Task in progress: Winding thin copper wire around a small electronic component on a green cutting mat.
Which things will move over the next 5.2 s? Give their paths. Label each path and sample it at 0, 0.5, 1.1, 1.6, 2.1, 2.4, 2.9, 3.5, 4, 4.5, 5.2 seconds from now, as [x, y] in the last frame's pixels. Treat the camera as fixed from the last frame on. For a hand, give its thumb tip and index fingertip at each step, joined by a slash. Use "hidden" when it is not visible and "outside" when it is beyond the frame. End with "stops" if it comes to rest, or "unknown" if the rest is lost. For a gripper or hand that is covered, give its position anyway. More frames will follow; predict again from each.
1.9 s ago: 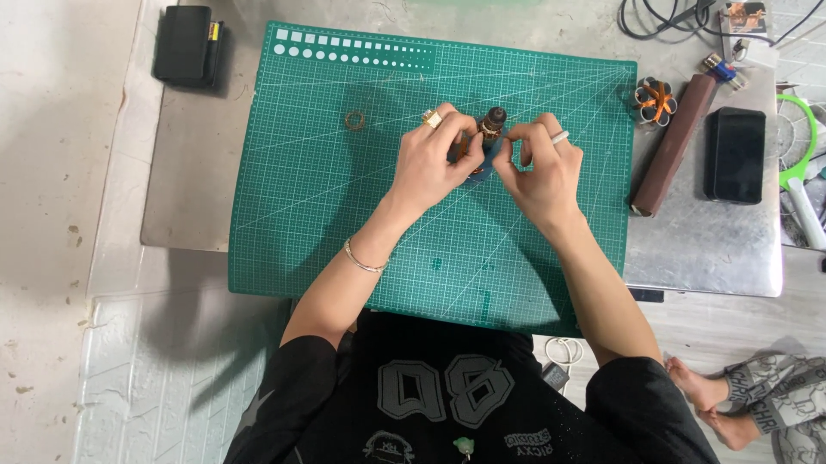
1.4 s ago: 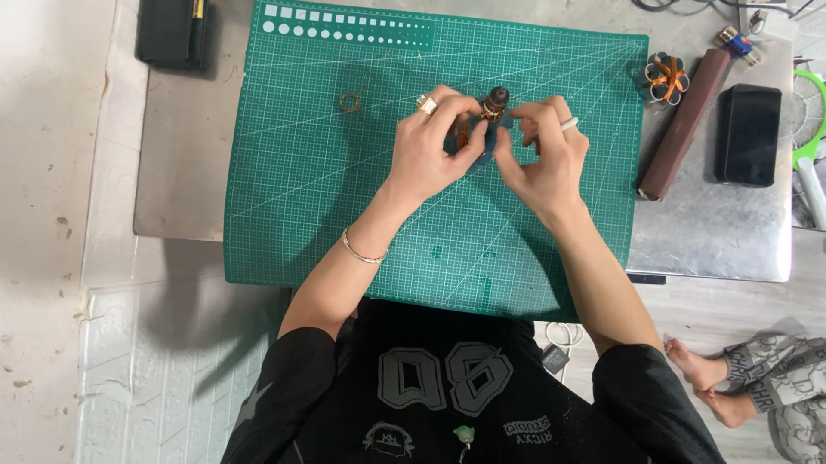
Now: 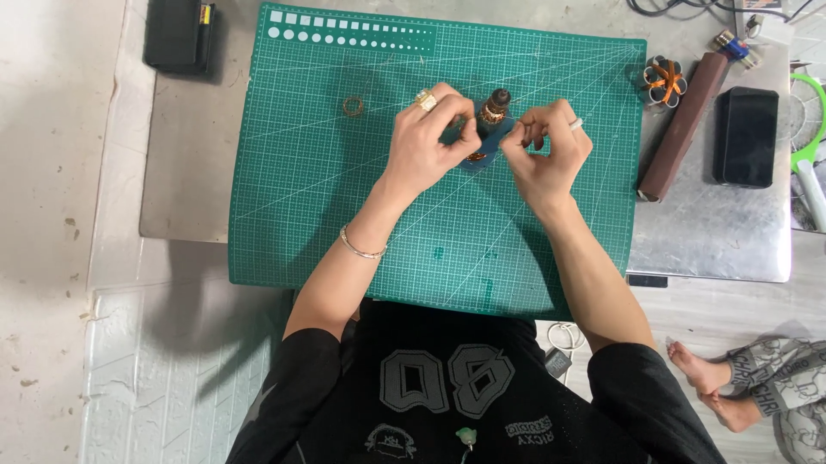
left hand: [470, 117]/[467, 123] [476, 123]/[472, 112] [491, 112]/[487, 114] [473, 105]/[471, 111] [478, 123]/[474, 100] [484, 114]/[482, 110] [491, 120]/[492, 114] [493, 117]/[490, 117] [493, 117]/[490, 117] [492, 117]/[491, 118] [491, 149]/[491, 96]
right hand: [527, 124]/[523, 132] [523, 123]/[526, 117] [501, 114]/[502, 122] [500, 118]/[505, 127] [505, 117]/[508, 122] [501, 116]/[506, 121] [497, 121]/[500, 121] [495, 124]/[499, 118] [496, 119]/[500, 119] [496, 120]/[497, 120] [503, 128]/[503, 118]

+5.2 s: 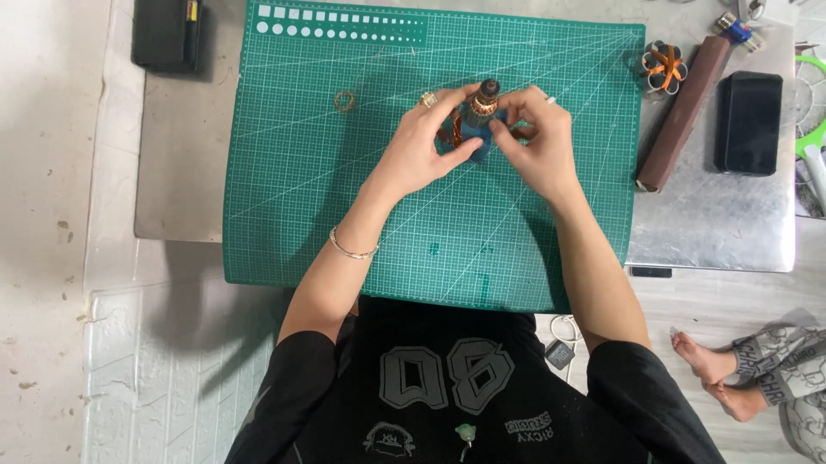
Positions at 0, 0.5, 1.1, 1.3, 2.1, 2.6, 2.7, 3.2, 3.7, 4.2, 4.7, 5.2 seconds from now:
left hand: [483, 142]/[481, 87] [491, 137]/[478, 81] [480, 121]/[468, 101] [474, 106]/[469, 101] [477, 100]/[475, 99] [466, 100]/[467, 104] [465, 105]/[464, 107] [469, 110]/[473, 117] [465, 107]/[473, 114] [470, 100]/[476, 106] [468, 104]/[474, 108] [470, 106]/[473, 115]
right hand: [495, 121]/[494, 110] [495, 102]/[491, 96] [497, 105]/[506, 96] [499, 100]/[503, 102] [496, 97]/[492, 100] [506, 103]/[503, 111] [505, 105]/[503, 111] [512, 100]/[502, 102] [516, 94]/[503, 107] [507, 96]/[496, 106] [508, 97]/[498, 113] [508, 101]/[500, 117]

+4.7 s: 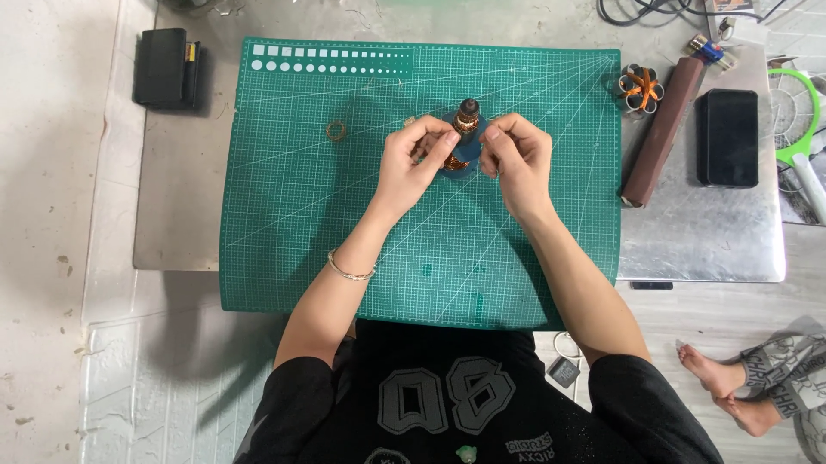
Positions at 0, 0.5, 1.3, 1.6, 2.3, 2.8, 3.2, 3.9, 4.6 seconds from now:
left hand: [452, 136]/[457, 139] [453, 137]/[457, 145] [447, 132]/[456, 139] [444, 133]/[450, 141] [462, 133]/[460, 131] [462, 133]/[459, 128] [464, 134]/[462, 129] [460, 130]/[460, 130] [473, 120]/[468, 127]
right hand: [489, 127]/[481, 142] [490, 131]/[484, 146] [485, 132]/[480, 145] [497, 130]/[492, 139] [474, 128]/[475, 134] [471, 127]/[471, 131] [473, 129]/[474, 133] [473, 129]/[478, 139] [472, 149]/[482, 160]

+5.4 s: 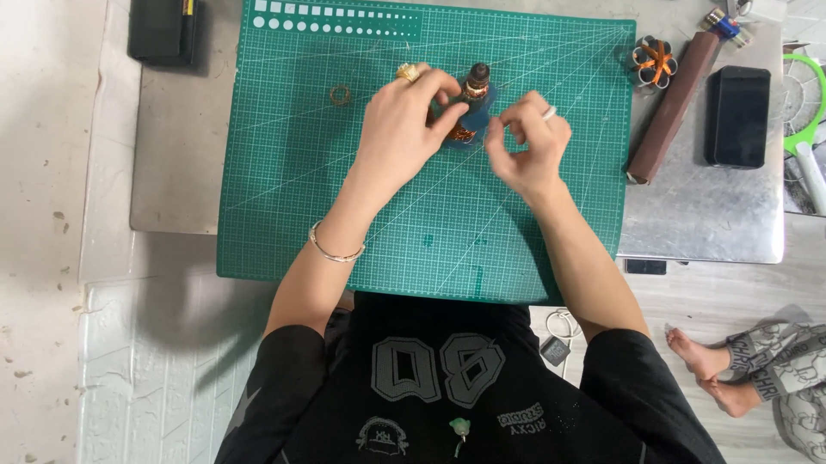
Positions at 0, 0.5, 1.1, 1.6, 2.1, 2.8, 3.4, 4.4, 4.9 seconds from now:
left hand: [465, 107]/[455, 99] [479, 101]/[470, 100] [477, 108]/[472, 100] [471, 110]/[466, 110] [462, 112]/[459, 119] [478, 100]/[470, 98] [480, 94]/[473, 98] [451, 98]/[447, 103] [477, 94]/[469, 91]
right hand: [497, 114]/[503, 130] [484, 87]/[487, 90] [483, 86]/[488, 96] [495, 80]/[498, 94] [533, 63]/[533, 76] [492, 86]/[488, 81] [488, 88]/[492, 83] [510, 96]/[509, 99] [486, 90]/[488, 85]

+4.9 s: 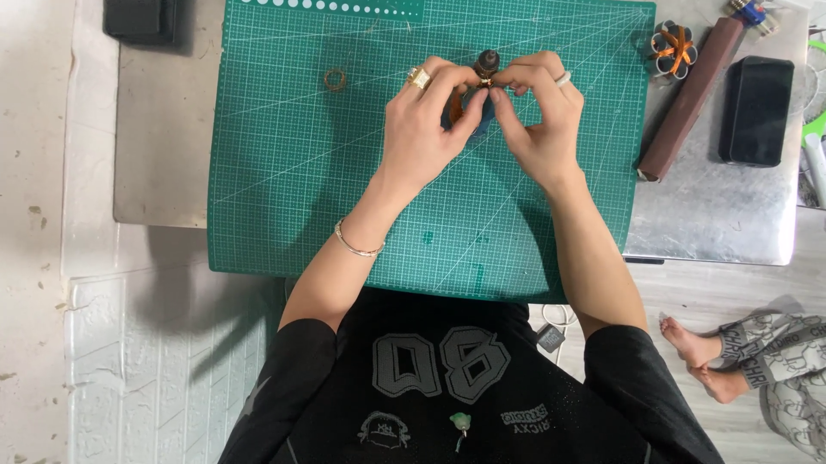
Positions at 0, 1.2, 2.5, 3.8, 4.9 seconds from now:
left hand: [484, 89]/[476, 85] [482, 88]/[478, 86] [483, 84]/[476, 87] [458, 97]/[454, 104] [480, 86]/[476, 84]
right hand: [494, 83]/[497, 79] [492, 84]/[495, 88] [493, 82]/[493, 89] [533, 90]/[532, 97] [499, 88]/[505, 96]

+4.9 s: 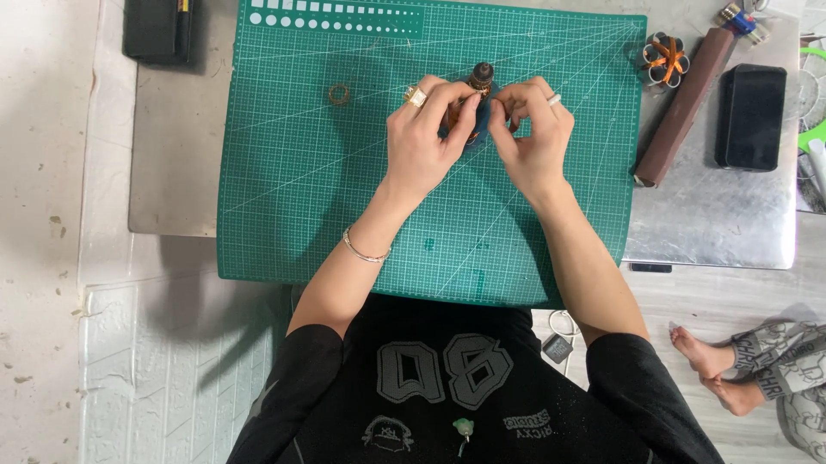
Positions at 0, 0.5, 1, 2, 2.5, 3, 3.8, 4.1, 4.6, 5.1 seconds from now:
left hand: [474, 96]/[470, 94] [476, 95]/[471, 93] [437, 97]/[446, 100] [471, 109]/[475, 95] [476, 107]/[478, 97] [476, 104]/[477, 107] [463, 101]/[461, 111] [457, 104]/[457, 112] [473, 97]/[472, 93] [475, 92]/[476, 94]
right hand: [493, 98]/[500, 106] [491, 107]/[495, 116] [519, 89]/[519, 90] [482, 87]/[477, 92] [482, 87]/[478, 90] [493, 88]/[489, 92] [504, 97]/[499, 104] [513, 97]/[511, 105] [487, 91]/[480, 89] [490, 89]/[483, 93]

